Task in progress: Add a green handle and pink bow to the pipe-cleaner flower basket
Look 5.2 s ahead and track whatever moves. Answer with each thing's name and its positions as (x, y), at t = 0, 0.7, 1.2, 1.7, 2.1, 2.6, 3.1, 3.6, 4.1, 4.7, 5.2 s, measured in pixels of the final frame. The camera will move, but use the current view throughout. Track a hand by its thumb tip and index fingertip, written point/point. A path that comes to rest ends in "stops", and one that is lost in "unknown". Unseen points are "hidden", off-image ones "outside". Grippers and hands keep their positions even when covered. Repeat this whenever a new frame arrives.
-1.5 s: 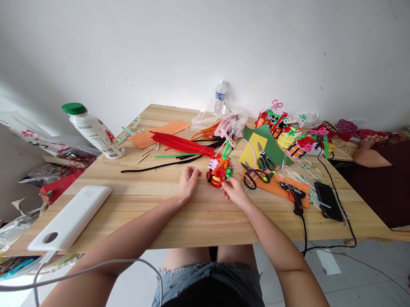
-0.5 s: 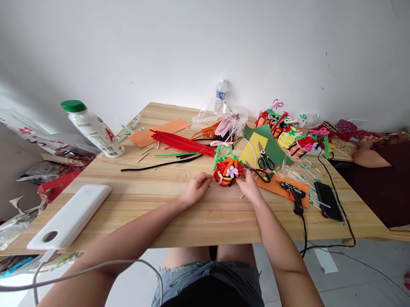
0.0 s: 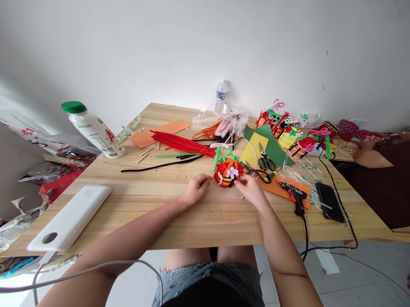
pipe-cleaner flower basket with green handle and pink bow: (227, 172) (227, 172) (227, 173) (222, 179) (219, 176) (215, 175) (215, 177) (214, 178) (215, 179) (212, 176) (211, 179)
left hand: (209, 180)/(213, 181) (210, 180)/(215, 179) (214, 186)/(219, 175) (211, 180)/(217, 175) (209, 178)/(210, 165) (209, 179)/(208, 162) (209, 175)/(208, 163) (204, 170)/(208, 165) (209, 182)/(206, 161) (199, 169)/(205, 158) (205, 179)/(204, 155)
right hand: (235, 181)/(237, 183) (251, 170)/(248, 177) (247, 165)/(239, 165) (238, 172)/(232, 170) (237, 172)/(231, 174) (233, 176)/(229, 178) (230, 179)/(226, 175) (232, 177)/(232, 170) (232, 174)/(230, 172) (233, 175)/(231, 172) (236, 178)/(234, 175)

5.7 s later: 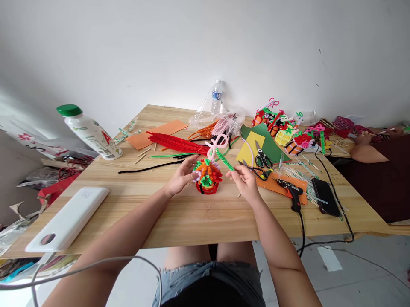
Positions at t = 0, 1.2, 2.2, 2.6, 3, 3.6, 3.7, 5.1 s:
pipe-cleaner flower basket with green handle and pink bow: (208, 177) (210, 173) (212, 174) (214, 174) (214, 173) (214, 173) (214, 173) (213, 166)
left hand: (199, 174)/(199, 157) (202, 172)/(202, 156) (208, 185)/(206, 163) (207, 183)/(205, 167) (209, 183)/(206, 173) (210, 181)/(207, 179) (210, 181)/(207, 177) (207, 172)/(212, 167)

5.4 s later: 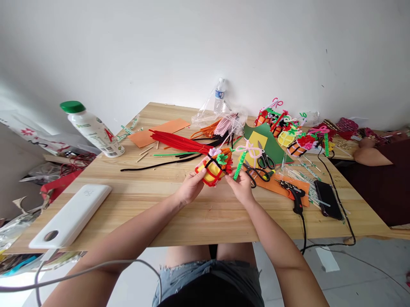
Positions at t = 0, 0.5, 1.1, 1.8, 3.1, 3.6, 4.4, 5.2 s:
pipe-cleaner flower basket with green handle and pink bow: (214, 167) (212, 169) (211, 169) (217, 169) (221, 176) stops
left hand: (207, 168)/(213, 161) (208, 171)/(211, 163) (209, 174)/(210, 165) (209, 176)/(214, 172) (205, 182)/(208, 182) (209, 177)/(208, 177) (198, 163)/(196, 168) (203, 175)/(204, 177)
right hand: (226, 176)/(231, 176) (225, 177)/(228, 179) (226, 177)/(229, 179) (236, 175)/(236, 177) (227, 161)/(226, 161) stops

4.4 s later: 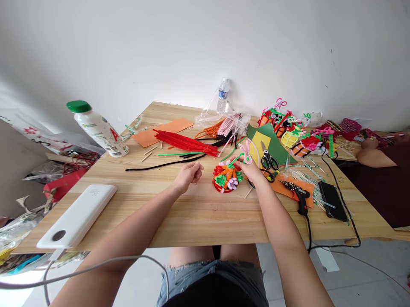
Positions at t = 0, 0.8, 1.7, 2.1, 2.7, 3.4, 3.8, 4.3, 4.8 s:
pipe-cleaner flower basket with green handle and pink bow: (227, 177) (227, 177) (225, 177) (223, 176) (223, 176) (223, 176) (221, 174) (222, 173) (248, 160)
left hand: (203, 164)/(201, 169) (207, 176)/(208, 178) (211, 181)/(212, 182) (208, 182)/(211, 183) (207, 181)/(210, 183) (213, 183)/(213, 179) (211, 179)/(211, 180) stops
right hand: (233, 162)/(231, 161) (233, 162)/(232, 161) (237, 185)/(229, 166) (234, 181)/(230, 166) (233, 181)/(228, 167) (232, 188)/(226, 161) (230, 177)/(228, 173) (234, 172)/(229, 169) (258, 162)/(258, 155)

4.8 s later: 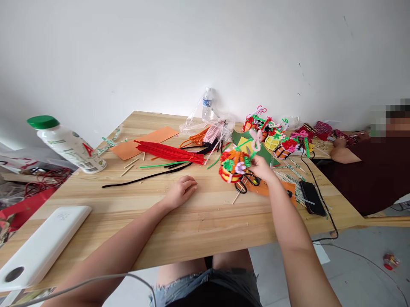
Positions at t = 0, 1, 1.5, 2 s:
pipe-cleaner flower basket with green handle and pink bow: (233, 165) (333, 159) (320, 161) (309, 163)
right hand: (242, 167)/(241, 160) (337, 164)/(344, 165) unknown

